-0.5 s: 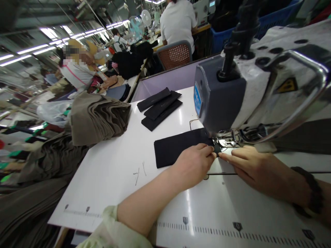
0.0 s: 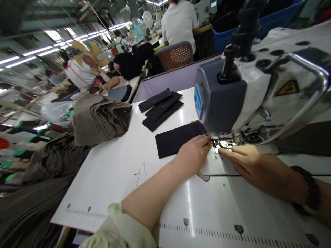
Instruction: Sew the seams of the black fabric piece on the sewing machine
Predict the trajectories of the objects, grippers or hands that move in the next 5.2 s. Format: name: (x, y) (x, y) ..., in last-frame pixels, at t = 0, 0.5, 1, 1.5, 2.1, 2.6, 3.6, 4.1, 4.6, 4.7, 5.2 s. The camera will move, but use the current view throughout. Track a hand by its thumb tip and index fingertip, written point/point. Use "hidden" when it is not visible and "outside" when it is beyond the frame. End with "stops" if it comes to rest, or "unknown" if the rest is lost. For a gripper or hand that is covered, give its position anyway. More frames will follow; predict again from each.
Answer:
black rectangular fabric piece: (184, 139) (182, 137) (199, 159) (202, 145) (202, 140) (202, 139) (195, 126) (193, 123) (183, 154) (186, 161) (189, 164)
left hand: (212, 149)/(213, 146) (188, 144)/(194, 133) (169, 151)/(172, 135) (218, 166)/(215, 153) (215, 159)/(216, 148) (214, 158)/(215, 147) (213, 152)/(214, 149) (212, 150)/(211, 147) (219, 164)/(212, 158) (223, 171)/(213, 167) (229, 181)/(222, 178)
right hand: (233, 157)/(219, 152) (235, 157)/(220, 152) (236, 158)/(220, 154) (237, 166)/(224, 165) (235, 159)/(220, 156) (235, 159)/(220, 154) (233, 157)/(218, 152) (233, 156)/(218, 151) (235, 157)/(220, 151) (236, 157)/(220, 152) (239, 175)/(233, 181)

